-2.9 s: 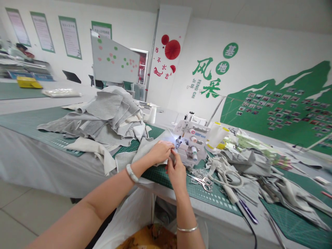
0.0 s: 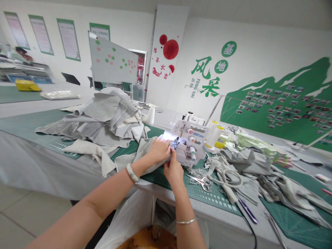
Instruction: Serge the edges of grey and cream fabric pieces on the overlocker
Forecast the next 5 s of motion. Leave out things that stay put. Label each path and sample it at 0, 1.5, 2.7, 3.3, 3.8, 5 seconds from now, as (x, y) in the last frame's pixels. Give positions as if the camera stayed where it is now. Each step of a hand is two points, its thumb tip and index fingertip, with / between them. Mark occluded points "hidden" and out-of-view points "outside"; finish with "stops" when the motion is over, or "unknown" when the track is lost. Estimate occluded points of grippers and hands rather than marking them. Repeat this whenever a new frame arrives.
grey fabric piece: (141, 154) (149, 159) (142, 156) (142, 160) (141, 163) (137, 164)
small metal scissors: (200, 182) (200, 182) (200, 182) (202, 172) (174, 162) (209, 179)
left hand: (169, 148)/(169, 148) (183, 121)/(183, 123) (167, 144)/(167, 146) (161, 147)/(162, 150) (161, 152)/(161, 156) (132, 152)/(131, 154)
right hand: (168, 162)/(171, 149) (169, 162)/(170, 149) (210, 186)/(206, 187) (198, 172)/(202, 172) (173, 162)/(176, 171) (208, 182)/(209, 183)

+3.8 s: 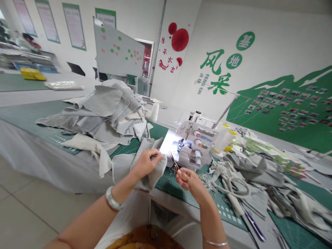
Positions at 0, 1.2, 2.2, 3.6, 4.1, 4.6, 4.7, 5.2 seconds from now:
grey fabric piece: (141, 166) (137, 164) hidden (139, 164) (143, 159) (133, 154) (130, 141) (122, 99)
small metal scissors: (176, 167) (214, 187) stops
left hand: (164, 156)/(163, 160) (132, 151)/(131, 153) unknown
right hand: (176, 169)/(179, 178) (213, 192)/(213, 191) (222, 193)/(221, 188) unknown

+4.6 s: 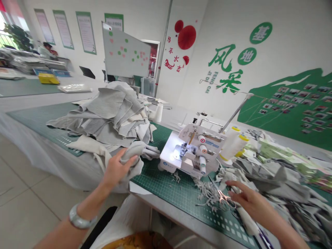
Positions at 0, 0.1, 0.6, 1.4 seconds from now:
grey fabric piece: (135, 156) (132, 143) (124, 101) (131, 157)
left hand: (136, 156)/(132, 153) (133, 142)/(128, 139) (134, 101)/(128, 94) (210, 205)/(208, 210)
right hand: (228, 191)/(225, 186) (230, 190)/(225, 191) (235, 183)/(230, 185) (242, 202)/(237, 203)

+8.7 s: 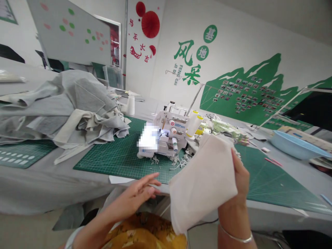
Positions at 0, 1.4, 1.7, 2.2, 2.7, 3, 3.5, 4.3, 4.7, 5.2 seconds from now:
cream fabric piece: (205, 181) (144, 205) (123, 212) (128, 204) (124, 183) (113, 160) (118, 167) (123, 166) stops
left hand: (152, 187)/(158, 177) (128, 175)/(137, 174) (112, 150)/(113, 159) (143, 182)/(149, 164) (77, 142)/(78, 144) (104, 116)/(104, 115) (150, 151)/(155, 145) (154, 149)/(158, 145) stops
right hand: (221, 151)/(210, 149) (170, 191)/(167, 193) (178, 202)/(176, 211) (157, 160)/(156, 162) (172, 153)/(166, 155) (159, 142)/(157, 145) (158, 143)/(162, 143) (153, 152)/(155, 147) (153, 153)/(155, 145) (154, 156)/(157, 141)

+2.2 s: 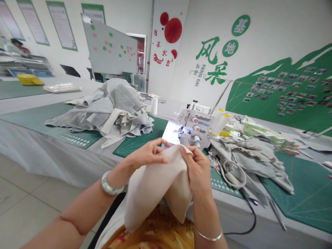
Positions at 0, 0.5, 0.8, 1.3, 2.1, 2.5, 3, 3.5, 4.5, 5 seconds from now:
cream fabric piece: (158, 181) (153, 165) (143, 148) (146, 155) (150, 155) (152, 156) (150, 156) (151, 157) (155, 157) (152, 159)
left hand: (171, 165)/(174, 153) (121, 130)/(120, 132) (137, 112)/(136, 112) (173, 145)/(177, 140) (177, 143)/(180, 140) (178, 141)/(181, 140) (178, 143)/(182, 139) (178, 144)/(181, 139) (175, 126)/(175, 128) (189, 110)/(185, 112)
right hand: (182, 148)/(181, 152) (196, 145)/(190, 148) (182, 137)/(180, 140) (181, 138)/(184, 139) (176, 145)/(177, 142) (176, 146)/(177, 140) (176, 150)/(179, 137) (177, 147)/(179, 138) (175, 147)/(177, 142) (175, 148)/(177, 143)

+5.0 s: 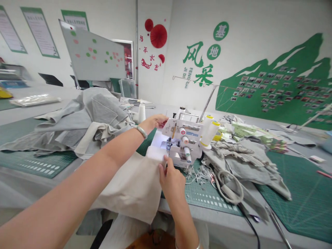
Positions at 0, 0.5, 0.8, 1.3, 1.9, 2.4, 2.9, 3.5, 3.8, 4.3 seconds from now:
cream fabric piece: (135, 184) (135, 186) (133, 186) (127, 188) (128, 187) (128, 189) stops
left hand: (176, 120)/(172, 122) (173, 119)/(172, 123) (135, 144)/(138, 144) (103, 160)/(103, 158) (162, 156)/(167, 154) (163, 157)/(168, 155) stops
right hand: (162, 167)/(165, 159) (163, 167)/(165, 158) (162, 167)/(165, 158) (162, 168)/(165, 159) (164, 170)/(169, 163) (164, 177)/(162, 188) (161, 181)/(160, 186) stops

